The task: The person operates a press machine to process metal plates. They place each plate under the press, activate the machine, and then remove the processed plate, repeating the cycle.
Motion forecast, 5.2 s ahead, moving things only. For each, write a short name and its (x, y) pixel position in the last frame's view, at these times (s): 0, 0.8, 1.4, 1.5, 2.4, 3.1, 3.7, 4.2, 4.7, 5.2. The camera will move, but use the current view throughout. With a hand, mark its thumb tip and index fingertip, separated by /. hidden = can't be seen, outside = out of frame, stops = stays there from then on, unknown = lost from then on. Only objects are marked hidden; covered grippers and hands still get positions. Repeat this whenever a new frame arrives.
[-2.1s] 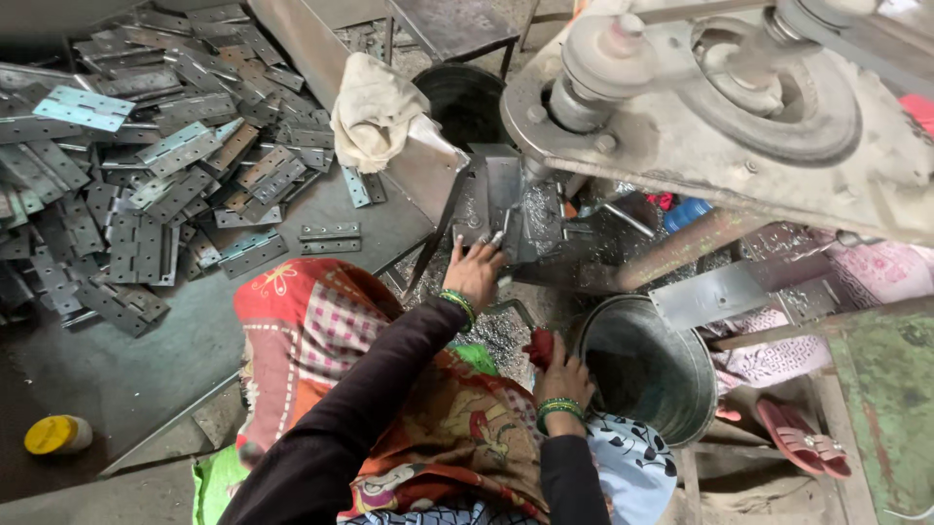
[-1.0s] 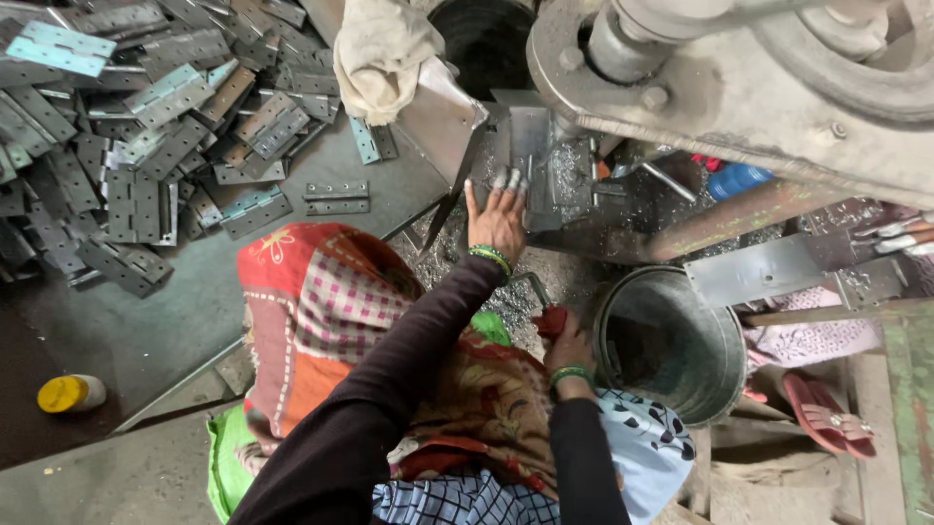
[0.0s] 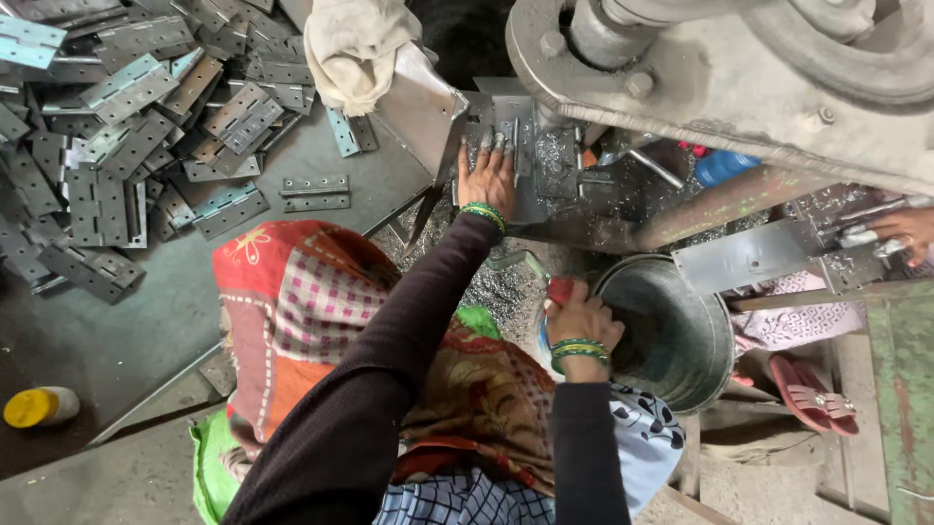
crank handle wrapped in red cloth: (559, 293) (541, 312) (542, 308) (542, 307) (543, 311) (543, 312) (543, 313) (547, 313) (554, 304) (560, 296)
grey steel hinge: (315, 194) (315, 194) (315, 194) (315, 194) (315, 194) (355, 185) (387, 179) (503, 183) (505, 170) (508, 169)
left hand: (504, 176)/(508, 143) (503, 167)/(508, 140) (507, 196)/(505, 170) (480, 207)/(483, 185) (324, 193)/(316, 170) (337, 182)/(323, 161) (397, 195)/(379, 174) (521, 202)/(505, 172) (512, 196)/(510, 163) (522, 203)/(510, 171)
right hand: (552, 308)/(578, 291) (535, 329)/(555, 304) (533, 328)/(558, 291) (536, 329)/(562, 294) (537, 329)/(562, 296) (538, 330)/(561, 298) (537, 331)/(562, 301) (542, 335)/(564, 305) (541, 324)/(570, 295) (552, 316)/(580, 294)

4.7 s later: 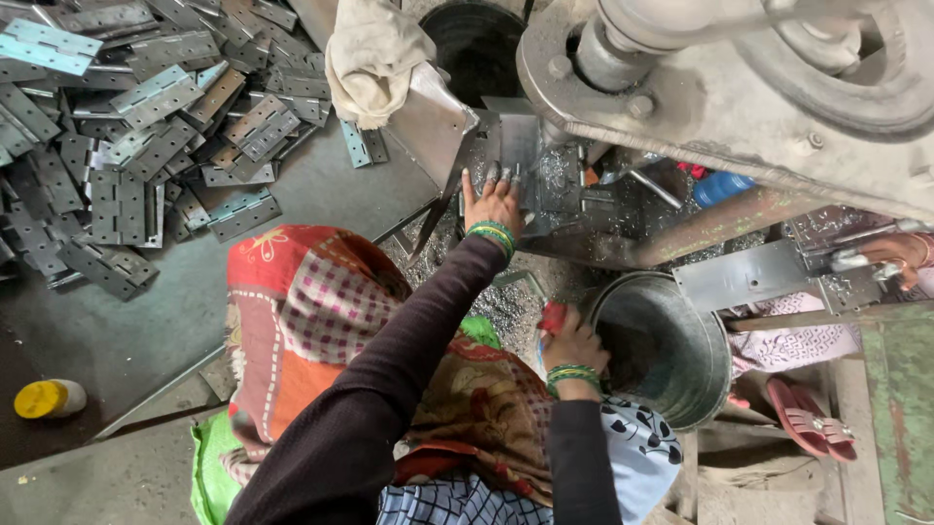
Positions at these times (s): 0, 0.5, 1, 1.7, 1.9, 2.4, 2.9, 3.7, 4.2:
grey steel hinge: (509, 184) (512, 183) (514, 180) (517, 158) (518, 152) (519, 142) (519, 104) hidden hidden
left hand: (515, 210)/(514, 178) (525, 216)/(514, 186) (506, 209)/(512, 180) (507, 183)/(512, 158) (508, 191)/(514, 167) (506, 177)/(519, 146) (525, 190)/(516, 157) (251, 229)/(237, 186) (241, 176)/(230, 162)

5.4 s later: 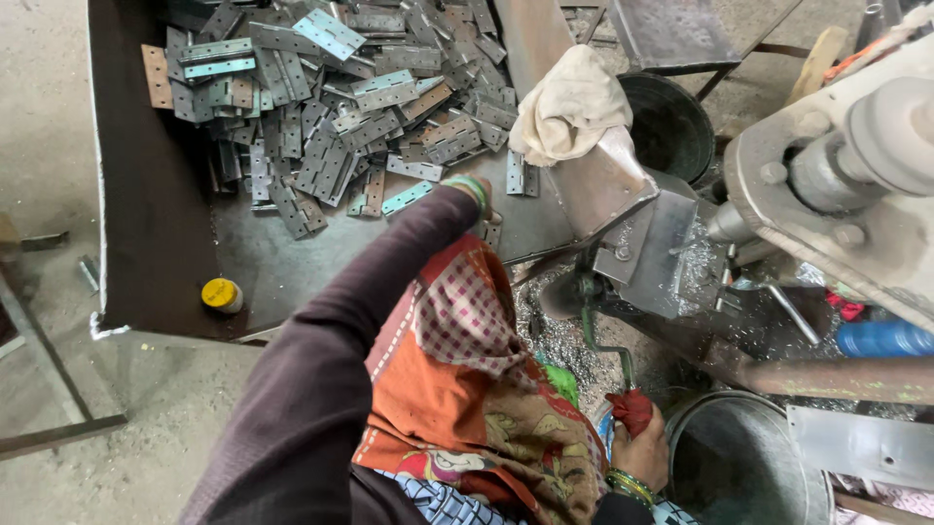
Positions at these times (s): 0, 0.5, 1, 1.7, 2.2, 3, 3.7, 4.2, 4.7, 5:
crank handle wrapped in red cloth: (632, 410) (629, 409) (630, 409) (627, 412) (639, 412) (632, 412) (649, 408) (624, 412) (635, 411) (643, 394)
blue-tinted grey hinge: (489, 230) (543, 234) hidden hidden hidden hidden hidden hidden hidden hidden
brownish steel hinge: hidden (531, 221) (650, 282) (653, 268) (658, 257) (659, 257) (663, 242) hidden hidden hidden
left hand: (496, 215)/(486, 199) (525, 233)/(530, 218) (605, 296)/(634, 288) (651, 294)/(654, 256) (647, 282)/(652, 252) (640, 277)/(652, 256) (642, 262)/(659, 239) (656, 253)/(665, 224) (607, 303)/(630, 276) (607, 297)/(650, 258)

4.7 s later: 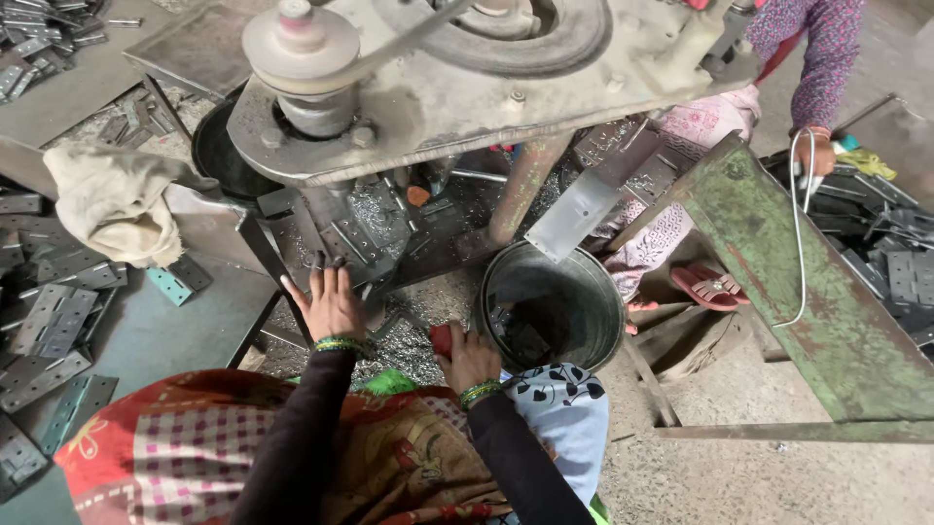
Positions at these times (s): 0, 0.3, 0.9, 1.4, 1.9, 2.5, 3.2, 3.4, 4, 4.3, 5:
blue-tinted grey hinge: hidden hidden (352, 265) (333, 234) (337, 238) (353, 247) (356, 244) (352, 242) (346, 236) (344, 228) (339, 216)
left hand: (347, 295)/(338, 262) (348, 289)/(340, 236) (357, 271)/(350, 253) (379, 256)/(354, 242) (367, 280)/(349, 242) (382, 268)/(345, 245) (378, 266)/(342, 237) (377, 267)/(343, 236) (354, 265)/(344, 237) stops
right hand: (437, 361)/(454, 323) (442, 345)/(455, 315) (448, 356)/(456, 318) (449, 359)/(453, 321) (447, 356)/(461, 321) (450, 348)/(466, 316) (448, 354)/(458, 318) (461, 343)/(472, 314) (459, 348)/(463, 315) (455, 359)/(461, 320) (456, 363)/(462, 323)

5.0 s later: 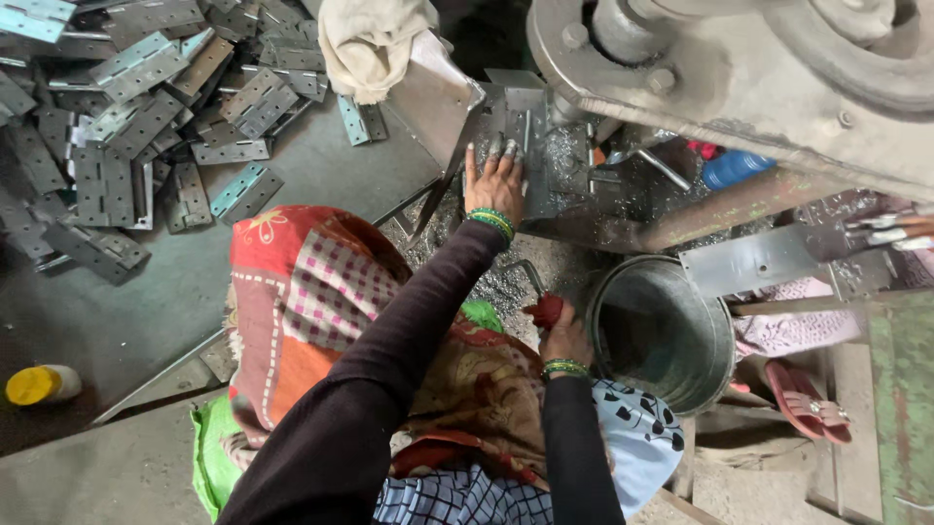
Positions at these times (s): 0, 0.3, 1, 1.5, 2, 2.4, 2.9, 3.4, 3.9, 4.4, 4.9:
crank handle wrapped in red cloth: (547, 309) (569, 287) (556, 300) (546, 300) (548, 300) (550, 305) (549, 305) (548, 305) (549, 307) (557, 305) (567, 293)
blue-tinted grey hinge: (525, 139) (524, 134) (516, 120) stops
teal and grey hinge: (245, 194) (245, 194) (245, 194) (245, 194) (284, 173) (357, 186) (375, 180) (461, 166) hidden hidden hidden
tan steel hinge: hidden hidden hidden hidden hidden hidden hidden (457, 159) (526, 193) (524, 169) (526, 168)
left hand: (514, 189)/(518, 156) (519, 186)/(518, 154) (457, 204)/(465, 183) (242, 190)/(214, 162) (294, 180)/(252, 150) (344, 167)/(323, 153) (388, 166)/(360, 144) (444, 179)/(451, 149) (518, 225)/(515, 180) (527, 200)/(518, 160) (520, 198)/(520, 165)
right hand: (539, 332)/(567, 300) (561, 307)/(589, 288) (550, 321)/(576, 291) (538, 319)/(565, 288) (539, 322)/(565, 288) (540, 323)/(568, 293) (541, 323)/(569, 292) (540, 325)/(565, 294) (542, 326)/(569, 296) (543, 316)/(576, 303) (553, 311)/(586, 295)

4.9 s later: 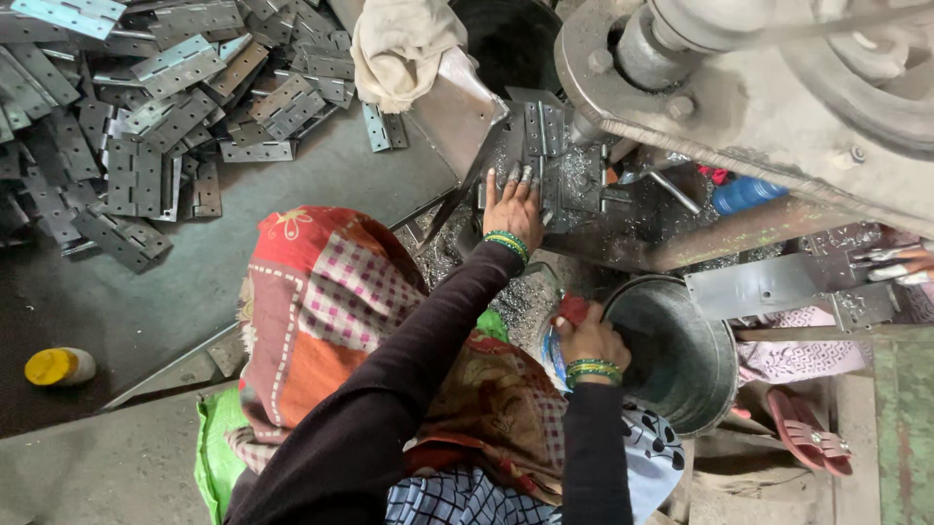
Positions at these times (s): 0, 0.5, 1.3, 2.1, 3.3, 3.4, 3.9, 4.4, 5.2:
crank handle wrapped in red cloth: (574, 309) (575, 305) (555, 325) (562, 322) (550, 322) (550, 321) (554, 322) (554, 321) (567, 315)
teal and grey hinge: hidden hidden hidden hidden (544, 205) (540, 206) (527, 209) (538, 198) (534, 182)
tan steel hinge: (540, 184) (542, 177) (543, 155) (544, 141) hidden hidden hidden hidden hidden
left hand: (532, 213)/(534, 180) (534, 201)/(536, 172) (539, 179)/(537, 152) (539, 177)/(537, 138) (548, 244)/(552, 208) (546, 248)/(550, 196) (513, 231)/(545, 201) (535, 228)/(532, 189) (545, 215)/(532, 177)
right hand: (558, 326)/(592, 312) (567, 325)/(598, 307) (537, 336)/(572, 318) (552, 339)/(579, 310) (545, 339)/(571, 312) (542, 340)/(570, 313) (546, 342)/(571, 312) (544, 341)/(571, 316) (556, 327)/(587, 306)

